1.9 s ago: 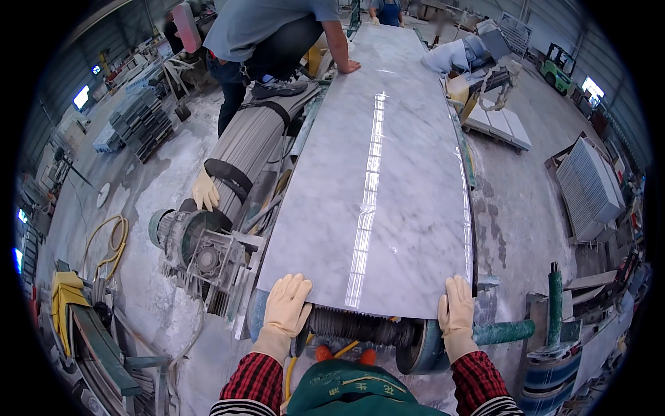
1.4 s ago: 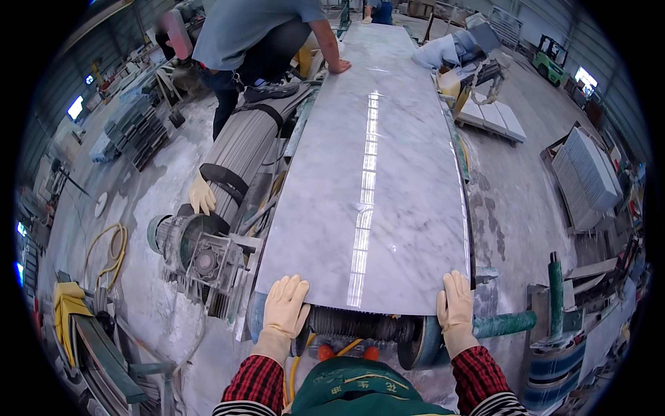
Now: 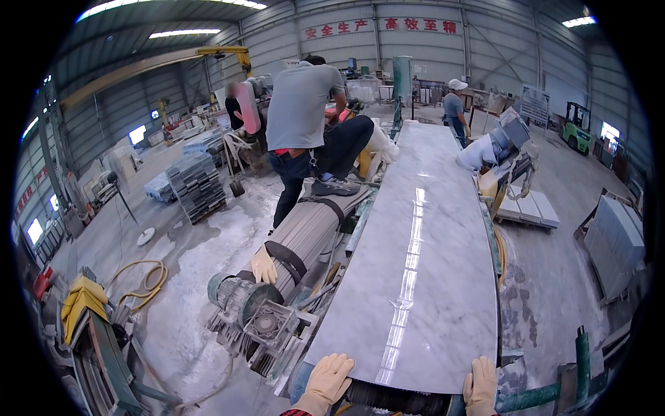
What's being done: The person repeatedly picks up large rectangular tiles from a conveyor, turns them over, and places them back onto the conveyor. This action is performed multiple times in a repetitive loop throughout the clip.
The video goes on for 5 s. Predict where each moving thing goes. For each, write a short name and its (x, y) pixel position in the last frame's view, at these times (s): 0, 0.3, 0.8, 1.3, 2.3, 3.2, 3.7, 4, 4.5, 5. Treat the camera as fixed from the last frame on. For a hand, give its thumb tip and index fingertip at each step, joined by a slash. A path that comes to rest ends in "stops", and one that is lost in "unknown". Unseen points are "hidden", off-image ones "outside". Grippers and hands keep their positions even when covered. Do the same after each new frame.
white marble tile: (407, 338) (403, 340) (404, 342) (405, 344) (402, 346) (401, 350) (400, 351) (402, 354) stops
left hand: (349, 378)/(351, 364) (348, 379)/(350, 364) (348, 382)/(351, 366) (347, 384)/(350, 368) (346, 388)/(348, 371) (345, 391)/(346, 375) (343, 393)/(345, 376) (342, 392)/(344, 376) (350, 390)/(362, 367) (352, 383)/(369, 366)
right hand: (469, 376)/(475, 365) (468, 377)/(475, 364) (469, 379)/(475, 367) (468, 381)/(476, 367) (468, 384)/(474, 371) (467, 387)/(474, 375) (467, 389)/(474, 376) (466, 389)/(474, 376) outside/(445, 413) (421, 409)/(410, 408)

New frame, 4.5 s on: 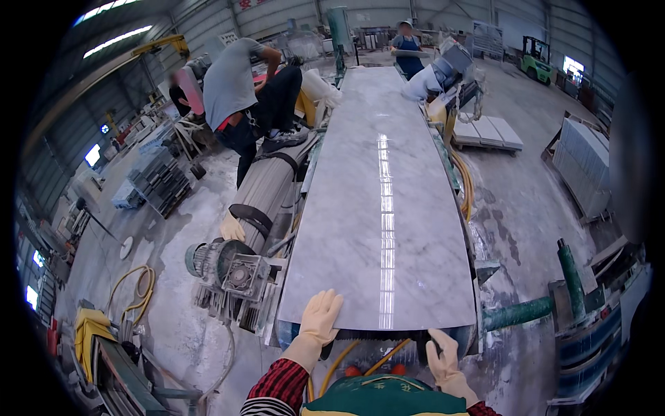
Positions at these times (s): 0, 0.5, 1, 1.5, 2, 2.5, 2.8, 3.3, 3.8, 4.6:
white marble tile: (378, 278) (380, 280) (382, 286) (383, 290) (392, 307) (394, 292) (389, 291) (408, 299) (370, 300) (386, 290)
left hand: (335, 325)/(339, 298) (335, 317)/(346, 297) (329, 318)/(340, 297) (330, 322)/(341, 301) (316, 334)/(332, 314) (281, 304)/(302, 282) (274, 304)/(299, 280) (296, 311)/(324, 296) (357, 325)/(367, 318) (373, 345)/(383, 338)
right hand: (430, 343)/(432, 333) (409, 333)/(399, 335) (402, 324)/(393, 324) (404, 327)/(395, 331) (399, 351)/(384, 358) (389, 331)/(372, 333) (383, 331)/(372, 329) (397, 334)/(380, 335) (462, 329)/(454, 325) (493, 324)/(485, 323)

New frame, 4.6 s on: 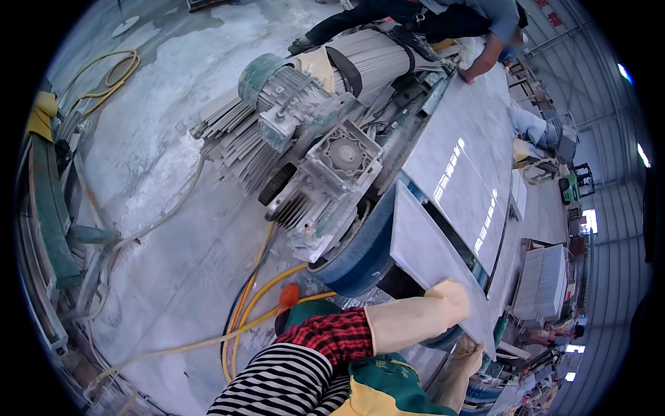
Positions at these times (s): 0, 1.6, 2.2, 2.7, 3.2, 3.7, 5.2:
white marble tile: (442, 265) (463, 336) (472, 395) (461, 410) (471, 408) (472, 404) (498, 405)
left hand: (436, 320)/(442, 317) (428, 264)/(412, 246) (454, 363)/(454, 360) (461, 379)/(449, 372) (467, 378)/(457, 369) (472, 377)/(460, 374) (489, 385)/(483, 385)
right hand: (486, 343)/(475, 337) (397, 352)/(387, 353) (461, 409)/(456, 404) outside/(442, 415) outside outside outside

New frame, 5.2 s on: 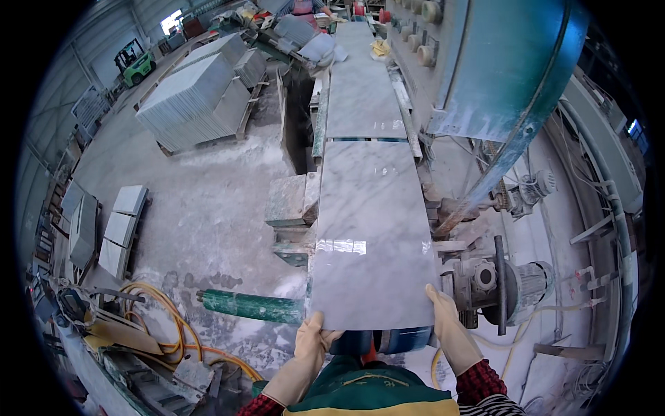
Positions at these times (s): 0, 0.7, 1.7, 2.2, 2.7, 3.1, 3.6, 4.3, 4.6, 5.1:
white marble tile: (372, 231) (371, 222) (374, 216) (370, 224) (370, 224) (370, 224) (370, 224) hidden hidden hidden
left hand: (321, 313)/(329, 308) (324, 302)/(332, 297) (322, 293)/(328, 291) (316, 307)/(320, 302) (302, 380)/(305, 372) outside outside outside outside outside
right hand: (428, 285)/(419, 292) (426, 275)/(420, 281) (427, 300)/(412, 293) (410, 303)/(402, 301) (335, 329)/(332, 331) outside outside outside outside outside

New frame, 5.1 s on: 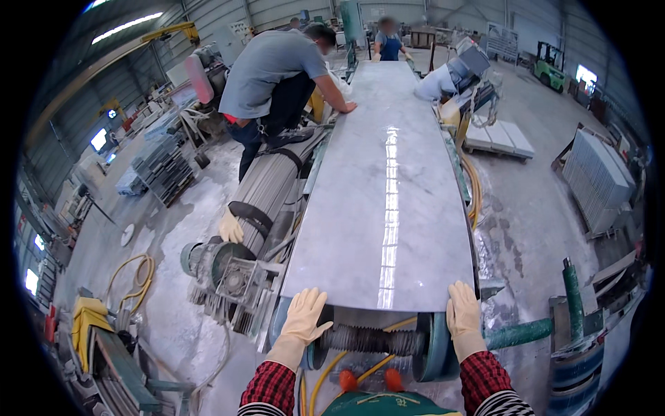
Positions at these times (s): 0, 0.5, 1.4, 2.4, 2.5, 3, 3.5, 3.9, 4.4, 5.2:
white marble tile: (380, 262) (376, 266) (382, 270) (380, 276) (382, 275) (382, 276) (381, 278) (382, 279) stops
left hand: (329, 321)/(323, 294) (328, 315)/(328, 293) (325, 319)/(325, 297) (322, 322)/(324, 300) (323, 322)/(324, 300) (322, 324)/(324, 303) (322, 326)/(323, 304) (324, 330)/(322, 306) stops

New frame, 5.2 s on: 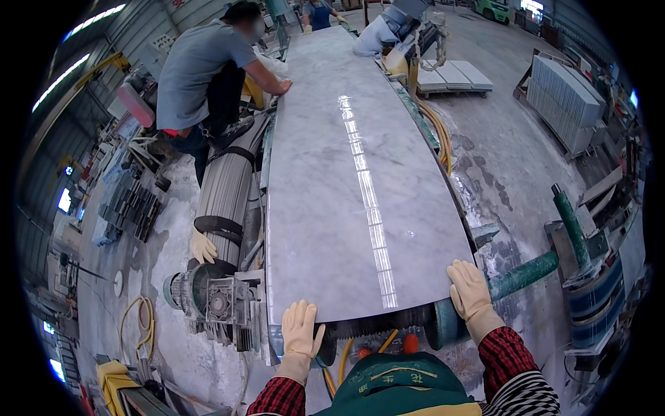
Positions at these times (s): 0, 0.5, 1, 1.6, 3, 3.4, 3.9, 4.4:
white marble tile: (368, 260) (369, 260) (367, 262) (369, 264) (374, 268) (371, 269) stops
left hand: (321, 328)/(313, 306) (321, 330)/(313, 309) (322, 332)/(314, 310) (322, 334)/(313, 315) (351, 322)/(354, 295) (345, 326)/(352, 298) stops
right hand: (454, 286)/(453, 270) (454, 289)/(454, 273) (455, 291)/(454, 276) (455, 295)/(454, 277) (453, 299)/(455, 283) stops

